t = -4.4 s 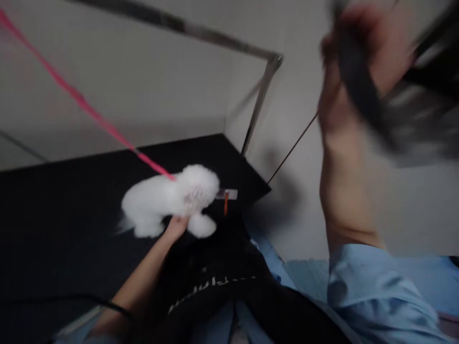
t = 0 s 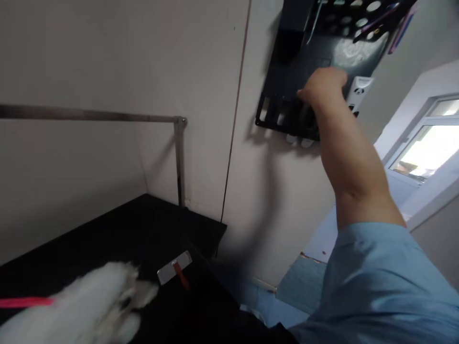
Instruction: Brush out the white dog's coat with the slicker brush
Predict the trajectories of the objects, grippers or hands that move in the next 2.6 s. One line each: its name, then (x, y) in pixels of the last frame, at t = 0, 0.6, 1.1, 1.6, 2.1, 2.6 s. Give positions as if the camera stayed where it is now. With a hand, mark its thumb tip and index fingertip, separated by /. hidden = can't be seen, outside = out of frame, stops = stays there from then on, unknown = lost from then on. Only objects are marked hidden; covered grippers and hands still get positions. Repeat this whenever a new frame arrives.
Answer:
white electric clipper: (357, 97) (276, 242) outside outside (142, 320) (138, 323)
small fluffy white dog: hidden outside outside (66, 337) (68, 336) (72, 336)

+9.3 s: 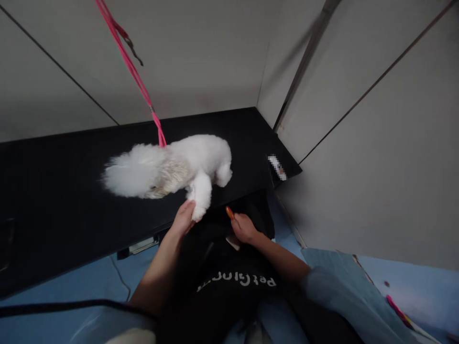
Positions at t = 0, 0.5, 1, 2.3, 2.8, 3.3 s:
slicker brush with orange handle: (232, 229) (206, 193) (214, 175) (198, 154) (165, 177) (166, 164)
small fluffy white dog: (179, 169) (179, 180) (177, 179) (154, 185) hidden hidden
left hand: (199, 198)/(198, 201) (190, 207)/(188, 218) (195, 205)/(196, 204) (172, 188)/(162, 186) unknown
right hand: (228, 217)/(228, 221) (211, 191)/(212, 188) (228, 165)/(229, 169) (196, 158)/(197, 158) (184, 163)/(187, 162) (175, 158)/(178, 158)

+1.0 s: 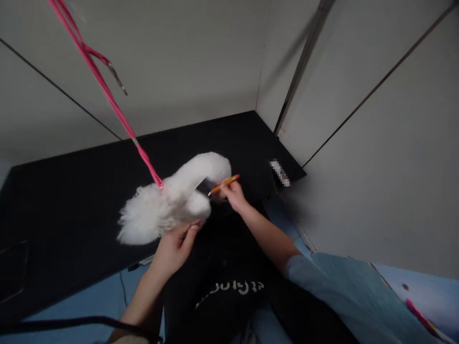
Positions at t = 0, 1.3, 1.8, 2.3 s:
slicker brush with orange handle: (217, 188) (199, 168) (167, 195) (168, 181)
small fluffy white dog: (179, 196) (158, 202) hidden hidden
left hand: (199, 222)/(200, 219) (175, 203)/(166, 201) unknown
right hand: (230, 177)/(232, 179) (197, 172)/(199, 171) (186, 179)/(188, 178) (177, 174)/(180, 173)

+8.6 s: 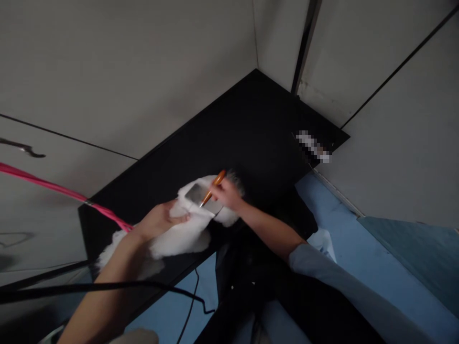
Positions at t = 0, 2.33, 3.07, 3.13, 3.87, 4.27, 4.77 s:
slicker brush with orange handle: (207, 198) (238, 181) (208, 197) (209, 194) (227, 181) (239, 178) (203, 198)
small fluffy white dog: (176, 227) (168, 213) (155, 212) (155, 213) (163, 214) (159, 217) (159, 220)
left hand: (193, 217)/(189, 211) (201, 198)/(193, 184) (174, 187)/(174, 195) (173, 187)/(174, 195) (168, 191)/(169, 197) stops
right hand: (216, 181)/(219, 182) (236, 177)/(238, 178) (219, 185)/(222, 184) (222, 184)/(224, 183) (225, 181)/(226, 183) (229, 179)/(231, 181) (213, 188)/(215, 189)

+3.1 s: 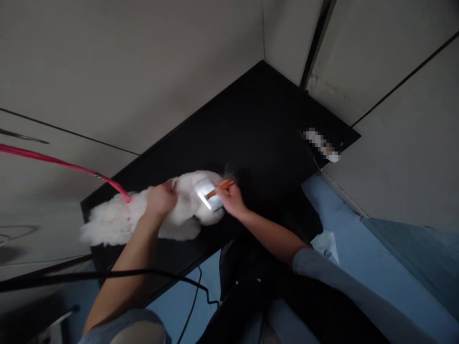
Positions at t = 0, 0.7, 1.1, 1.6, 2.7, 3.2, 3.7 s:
slicker brush with orange handle: (213, 193) (231, 181) (243, 178) (206, 197) (220, 187) (220, 187) (231, 183)
small fluffy white dog: (158, 212) (166, 213) (162, 216) (162, 219) (163, 221) (159, 223) (163, 221)
left hand: (176, 185)/(177, 194) (171, 190)/(172, 196) (172, 191)/(174, 196) (171, 193)/(175, 195) (174, 194)/(177, 197) stops
right hand: (226, 183)/(228, 182) (229, 180)/(230, 182) (233, 178)/(236, 180) (217, 188)/(219, 188) (222, 183)/(224, 185) (225, 183)/(227, 184) (231, 178)/(233, 182)

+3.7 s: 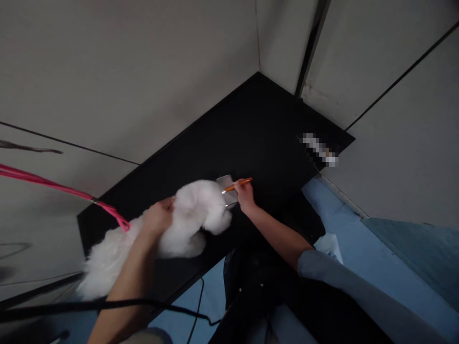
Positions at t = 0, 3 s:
slicker brush with orange handle: (231, 188) (215, 245)
right hand: (230, 183)/(232, 187) (212, 254)/(204, 258)

